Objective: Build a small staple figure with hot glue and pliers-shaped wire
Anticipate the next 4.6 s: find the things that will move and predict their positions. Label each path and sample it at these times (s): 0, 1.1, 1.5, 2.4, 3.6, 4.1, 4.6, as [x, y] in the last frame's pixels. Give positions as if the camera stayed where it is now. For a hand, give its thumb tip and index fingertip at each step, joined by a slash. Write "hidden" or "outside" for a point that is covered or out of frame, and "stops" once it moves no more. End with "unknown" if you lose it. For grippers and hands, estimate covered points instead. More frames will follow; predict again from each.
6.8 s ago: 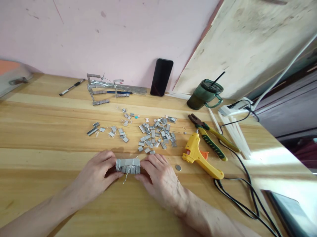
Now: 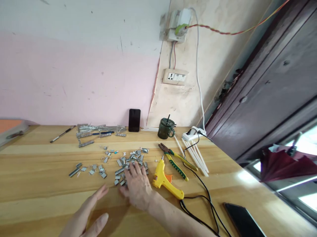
long thin wire: hidden hidden [122, 196] [119, 200] [117, 200] [115, 201] [115, 202]
pile of loose staple strips: [131, 167] [134, 174] [130, 164] stops
left hand: [107, 208]/[111, 187] [113, 184]/[116, 178] [112, 176]/[116, 173] [115, 175]/[119, 179] [115, 173]/[119, 181] [114, 176]/[115, 184] [113, 173]/[114, 183]
right hand: [120, 190]/[124, 170] [144, 157]/[138, 155] [117, 191]/[117, 194] [123, 222]/[119, 221] [124, 220]/[117, 222] [120, 219]/[117, 226] [116, 223]/[117, 224]

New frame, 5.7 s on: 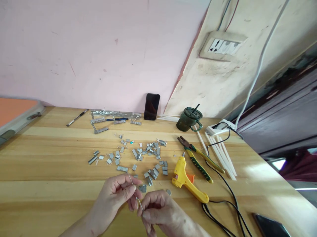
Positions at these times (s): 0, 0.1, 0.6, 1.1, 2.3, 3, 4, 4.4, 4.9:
long thin wire: [140, 203] [140, 203] [140, 206] [136, 201] [119, 196] [125, 189] [119, 195] [118, 205] [119, 207]
yellow and green pliers: [192, 152] [192, 152] [192, 152] [192, 152] [192, 152] [193, 150] [173, 178] [155, 204] [154, 205]
left hand: [139, 184]/[142, 185] [140, 184]/[143, 186] [140, 185]/[139, 194] [138, 183]/[139, 191] [129, 173]/[128, 172] [133, 179]/[132, 177] [131, 177]/[132, 188] [136, 178]/[131, 191] [137, 181]/[130, 192]
right hand: [141, 219]/[139, 215] [141, 217]/[139, 214] [139, 216]/[135, 215] [132, 226]/[130, 222] [190, 185]/[186, 176] [189, 155]/[191, 154] unknown

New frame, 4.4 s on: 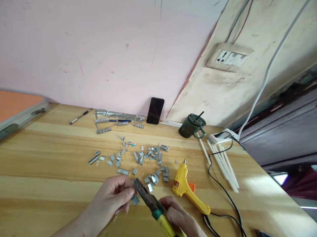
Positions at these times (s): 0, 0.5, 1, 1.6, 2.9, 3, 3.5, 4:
left hand: [139, 183]/[132, 196] [139, 186]/[131, 197] [139, 190]/[135, 198] [140, 192]/[134, 198] [143, 193]/[137, 205] [143, 195]/[137, 207] [142, 194]/[137, 209] [143, 191]/[133, 206]
right hand: [160, 236]/[163, 231] outside/[163, 233] outside/[166, 234] outside/[159, 231] outside/[144, 194] outside/[144, 195] outside/[145, 194] outside/[146, 194]

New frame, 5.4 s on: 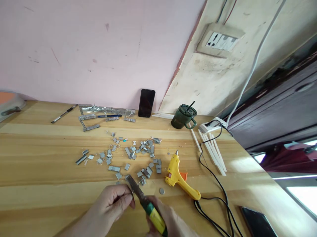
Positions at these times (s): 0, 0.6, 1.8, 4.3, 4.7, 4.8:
yellow and green pliers: [150, 208] [148, 214] [146, 211] hidden [145, 230] [143, 232]
left hand: [136, 192]/[132, 210] [134, 194]/[131, 212] [129, 191]/[128, 209] [132, 192]/[131, 201] [130, 184]/[130, 187] [131, 185]/[132, 190]
right hand: [146, 233]/[140, 204] outside/[135, 229] outside/[137, 225] unknown

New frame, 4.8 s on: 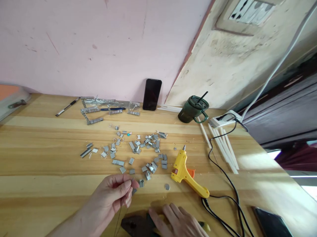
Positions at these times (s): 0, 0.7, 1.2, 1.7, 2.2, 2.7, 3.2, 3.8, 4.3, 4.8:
long thin wire: [120, 211] [142, 203] [142, 204] [141, 203] [140, 203] [136, 195] [135, 189] [113, 213] [110, 212] [116, 208]
yellow and green pliers: [148, 226] [149, 225] [149, 225] [149, 225] [149, 225] [149, 225] [149, 225] [151, 227] [161, 210] [154, 209]
short pale piece of wire sleeve: hidden hidden hidden [147, 197] [146, 196] [150, 191] [153, 186] stops
left hand: [135, 182]/[136, 186] [146, 200]/[142, 217] [148, 198]/[146, 213] [149, 203]/[139, 208] [146, 203]/[137, 207] [141, 190]/[134, 199] [140, 188]/[135, 196] [136, 181]/[130, 185] [133, 176]/[127, 181] [137, 183]/[129, 190]
right hand: [160, 221]/[151, 208] [146, 206]/[148, 210] [150, 201]/[149, 210] [156, 192]/[157, 199] [155, 193]/[155, 199] [159, 187]/[158, 193] [162, 184]/[158, 190] outside/[158, 227] outside/[166, 234] outside/[160, 230]

